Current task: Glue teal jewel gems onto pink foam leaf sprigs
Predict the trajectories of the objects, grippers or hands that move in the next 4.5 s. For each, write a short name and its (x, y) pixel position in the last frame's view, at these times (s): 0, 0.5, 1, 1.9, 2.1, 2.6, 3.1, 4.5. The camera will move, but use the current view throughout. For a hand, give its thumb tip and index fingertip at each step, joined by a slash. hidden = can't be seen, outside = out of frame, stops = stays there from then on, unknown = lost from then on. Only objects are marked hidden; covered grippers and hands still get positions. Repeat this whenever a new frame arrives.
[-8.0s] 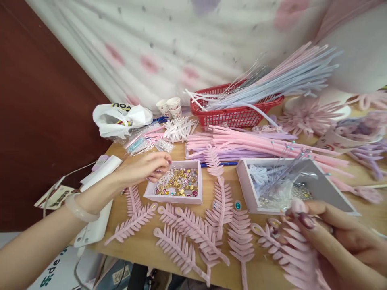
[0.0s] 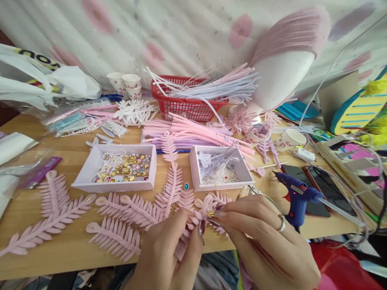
pink leaf sprig: (192, 226) (195, 235) (200, 230) (195, 247) (195, 245) (193, 240) (200, 235) (197, 236)
teal gem with gold back: (211, 213) (214, 218) (217, 215) (214, 215) (214, 213) (216, 217) (218, 221) (216, 226)
left hand: (198, 223)/(200, 238) (190, 232)/(202, 243) (189, 231)/(201, 242) (213, 230)/(204, 244) (204, 230)/(201, 225) (196, 232)/(195, 218) (192, 234)/(202, 249) (189, 231)/(191, 254)
right hand: (227, 219)/(219, 225) (226, 214)/(227, 222) (226, 216)/(234, 232) (235, 210)/(230, 216) (235, 208)/(229, 214) (236, 207)/(232, 214) (229, 213)/(226, 207) (219, 220)/(215, 218)

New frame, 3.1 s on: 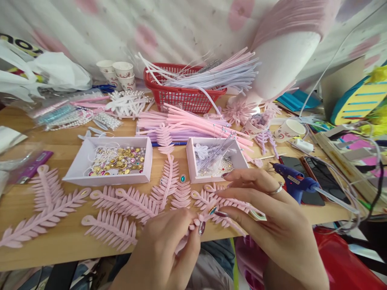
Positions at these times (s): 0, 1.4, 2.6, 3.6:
teal gem with gold back: (213, 211) (210, 216) (215, 223) (210, 214)
left hand: (186, 224)/(197, 239) (184, 222)/(186, 243) (186, 229)/(189, 250) (192, 230)/(187, 249)
right hand: (224, 203)/(221, 198) (214, 210)/(210, 209) (219, 212)/(222, 217) (228, 209)/(225, 209)

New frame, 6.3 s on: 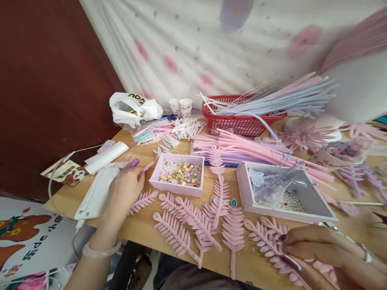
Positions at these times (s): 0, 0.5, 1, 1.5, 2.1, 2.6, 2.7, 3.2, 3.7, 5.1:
pink leaf sprig: (216, 160) (216, 160) (219, 178) (223, 213) (248, 226) (251, 235) (249, 231) (242, 224) (247, 228) (250, 232)
left hand: (144, 173)/(147, 171) (148, 186)/(147, 168) (153, 199)/(148, 184) (214, 216)/(215, 206) (265, 226)/(246, 217) (264, 243)/(245, 253) (260, 237)/(241, 251) (234, 225)/(229, 241) (239, 229)/(236, 248) (244, 235)/(237, 252)

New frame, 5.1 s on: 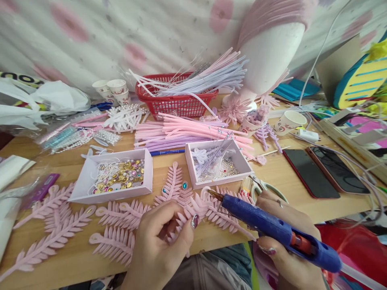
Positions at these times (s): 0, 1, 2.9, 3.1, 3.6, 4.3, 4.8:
pink leaf sprig: (192, 211) (188, 209) (191, 221) (193, 221) (196, 220) (193, 224) (200, 213)
blue hot glue gun: (277, 230) (271, 233) (308, 180) stops
teal gem with gold back: hidden hidden (203, 215) hidden hidden hidden (253, 210)
left hand: (185, 218)/(179, 238) (184, 214)/(176, 235) (190, 202)/(201, 196) (194, 208)/(198, 203) (193, 205)/(203, 195) (191, 209)/(200, 193) (203, 214)/(200, 208)
right hand: (257, 242)/(259, 236) (255, 252)/(246, 229) (231, 224)/(224, 219) (205, 217)/(197, 217) (209, 215)/(200, 219) (206, 212)/(204, 216) (248, 203)/(252, 207)

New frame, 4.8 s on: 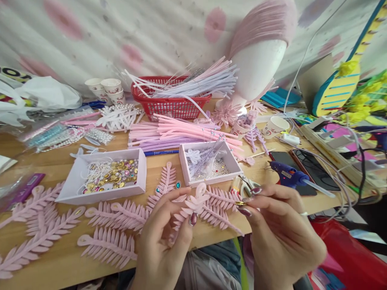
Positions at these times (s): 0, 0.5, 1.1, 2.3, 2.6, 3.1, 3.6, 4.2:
pink leaf sprig: (192, 209) (193, 216) (195, 223) (199, 219) (199, 218) (198, 221) stops
teal gem with gold back: (240, 205) (210, 207) (217, 211) (217, 208) (218, 206) (220, 210) (221, 214) (220, 214)
left hand: (195, 210)/(192, 205) (190, 215)/(197, 220) (189, 226)/(199, 225) (184, 222)/(197, 224) (183, 223)/(196, 224) (194, 223)/(197, 233) (190, 224)/(200, 230) (189, 226)/(195, 234)
right hand: (236, 200)/(240, 202) (223, 199)/(217, 203) (225, 201)/(229, 208) (218, 202)/(225, 204) (219, 202)/(227, 205) (219, 210)/(226, 200) (221, 212)/(226, 208) (221, 212)/(225, 210)

